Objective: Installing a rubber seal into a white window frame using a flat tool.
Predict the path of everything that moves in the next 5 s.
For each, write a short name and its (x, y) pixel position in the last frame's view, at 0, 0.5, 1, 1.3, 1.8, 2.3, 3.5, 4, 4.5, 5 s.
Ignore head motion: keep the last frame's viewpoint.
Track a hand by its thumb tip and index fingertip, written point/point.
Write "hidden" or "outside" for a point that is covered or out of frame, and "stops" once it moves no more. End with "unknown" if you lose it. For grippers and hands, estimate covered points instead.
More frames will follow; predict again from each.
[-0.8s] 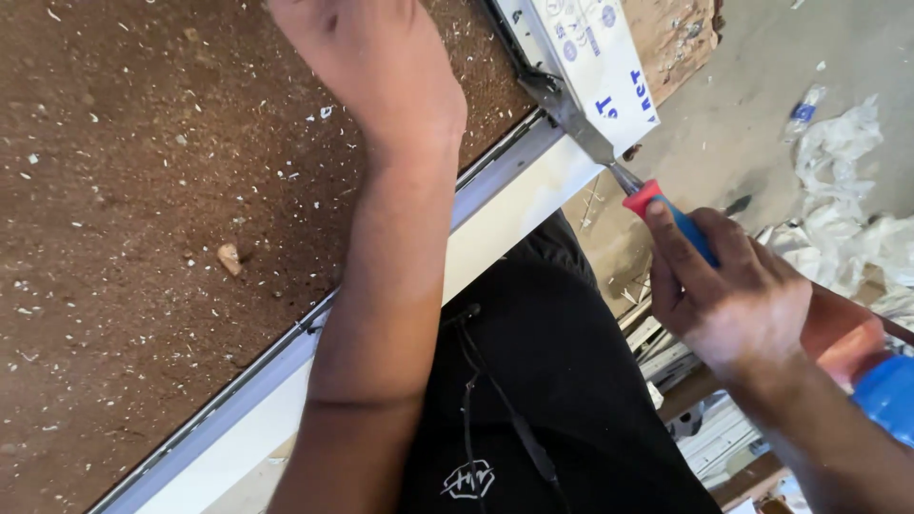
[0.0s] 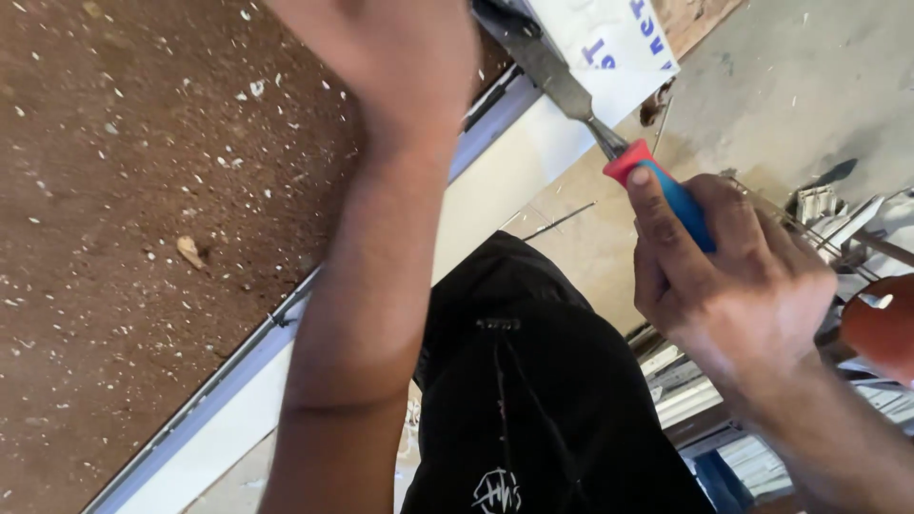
chisel with red and blue handle: (614, 148) (583, 87) (555, 41) (540, 41) outside outside outside outside outside outside
black rubber seal strip: (500, 17) outside outside outside outside outside outside outside outside outside
right hand: (662, 216)/(630, 163) (637, 173)/(600, 98) (618, 138)/(583, 54) (596, 122)/(564, 49) (572, 56)/outside (536, 8)/outside outside outside outside outside

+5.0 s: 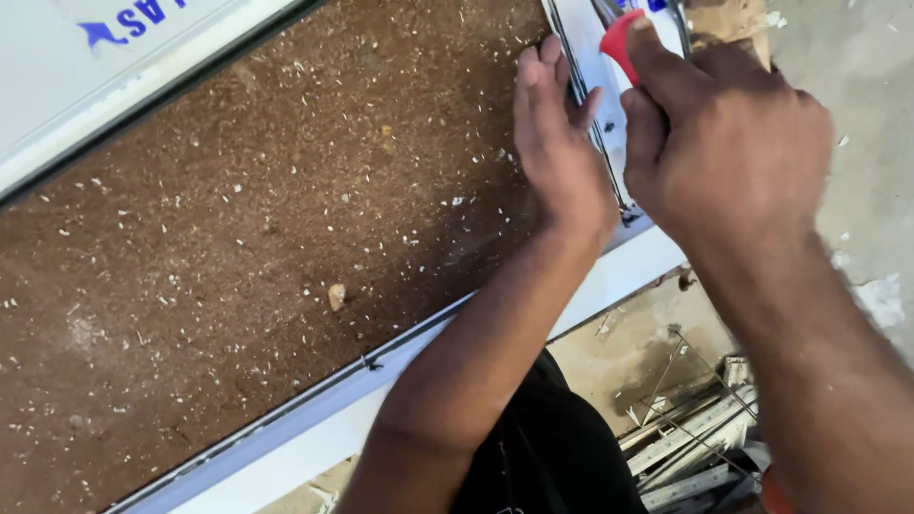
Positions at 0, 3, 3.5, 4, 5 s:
chisel with red and blue handle: (617, 26) (543, 74) (546, 64) (538, 50) (555, 42)
right hand: (643, 97)/(640, 37) (543, 145)/(547, 97) (542, 137)/(569, 64) (537, 115)/(556, 54) (552, 95)/(569, 38)

